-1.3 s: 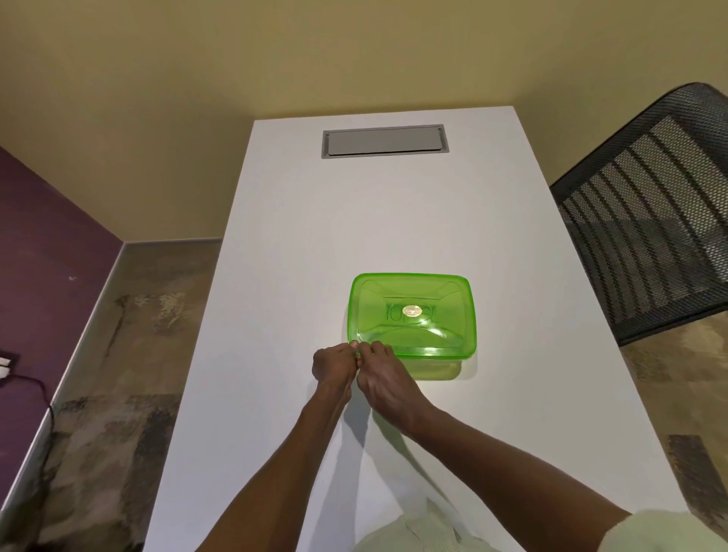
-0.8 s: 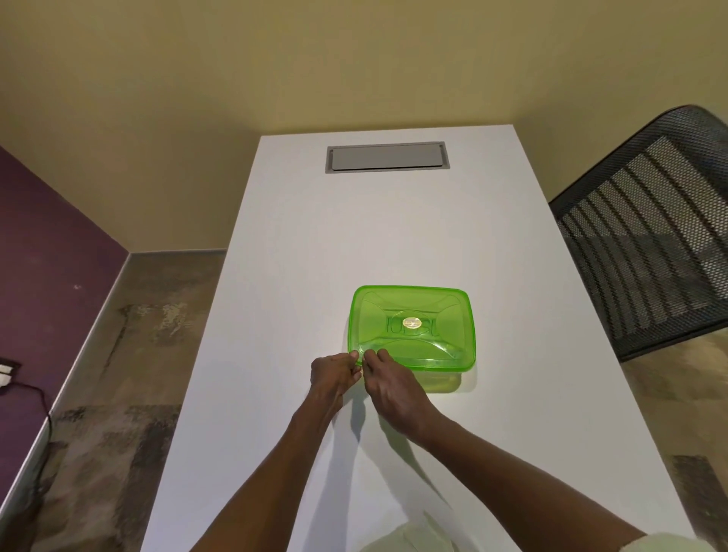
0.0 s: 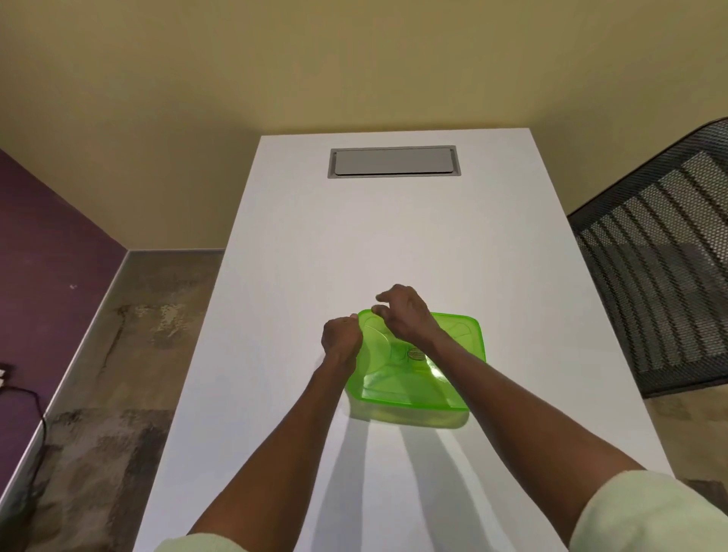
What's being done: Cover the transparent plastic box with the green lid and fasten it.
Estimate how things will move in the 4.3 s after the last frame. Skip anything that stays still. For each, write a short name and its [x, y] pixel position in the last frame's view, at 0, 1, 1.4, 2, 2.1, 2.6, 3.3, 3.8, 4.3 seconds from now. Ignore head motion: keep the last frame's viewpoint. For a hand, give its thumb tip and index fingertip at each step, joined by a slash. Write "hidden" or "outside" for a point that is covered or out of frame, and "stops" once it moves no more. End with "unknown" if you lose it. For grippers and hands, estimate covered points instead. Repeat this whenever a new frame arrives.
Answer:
left hand: [356, 317]/[363, 330] [359, 321]/[366, 326] [396, 313]/[383, 296] [454, 370]/[438, 323] [454, 369]/[438, 323] [454, 369]/[439, 322] [459, 400]/[444, 342] [460, 407]/[446, 342] [446, 397]/[426, 350]
right hand: [377, 306]/[381, 302] [365, 311]/[370, 311] [431, 299]/[435, 296] [470, 325]/[476, 328] [472, 328]/[476, 327] [469, 325]/[477, 325] [476, 396]/[480, 365] [473, 403]/[484, 380] [476, 405]/[495, 384]

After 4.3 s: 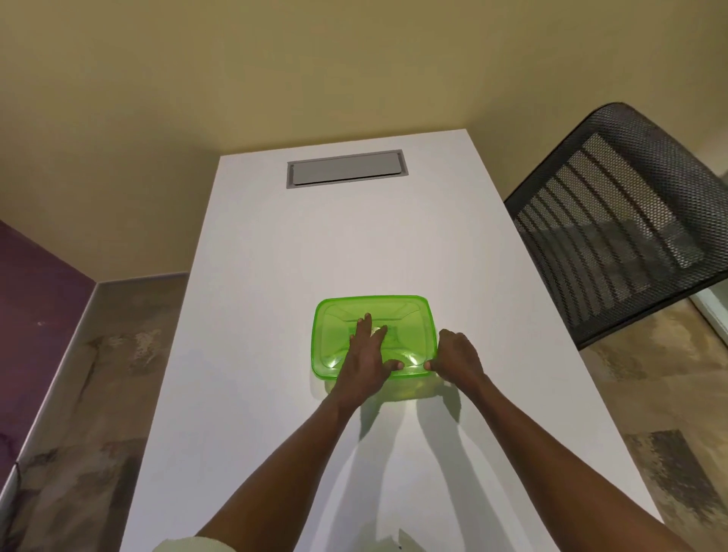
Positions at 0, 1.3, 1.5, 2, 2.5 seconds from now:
left hand: [402, 364]/[382, 327] [317, 361]/[308, 341] [350, 328]/[342, 302] [366, 333]/[343, 306] [364, 335]/[350, 307]
right hand: [428, 367]/[444, 348] [355, 371]/[347, 353] [381, 331]/[393, 310] [380, 327]/[399, 298] [381, 328]/[396, 299]

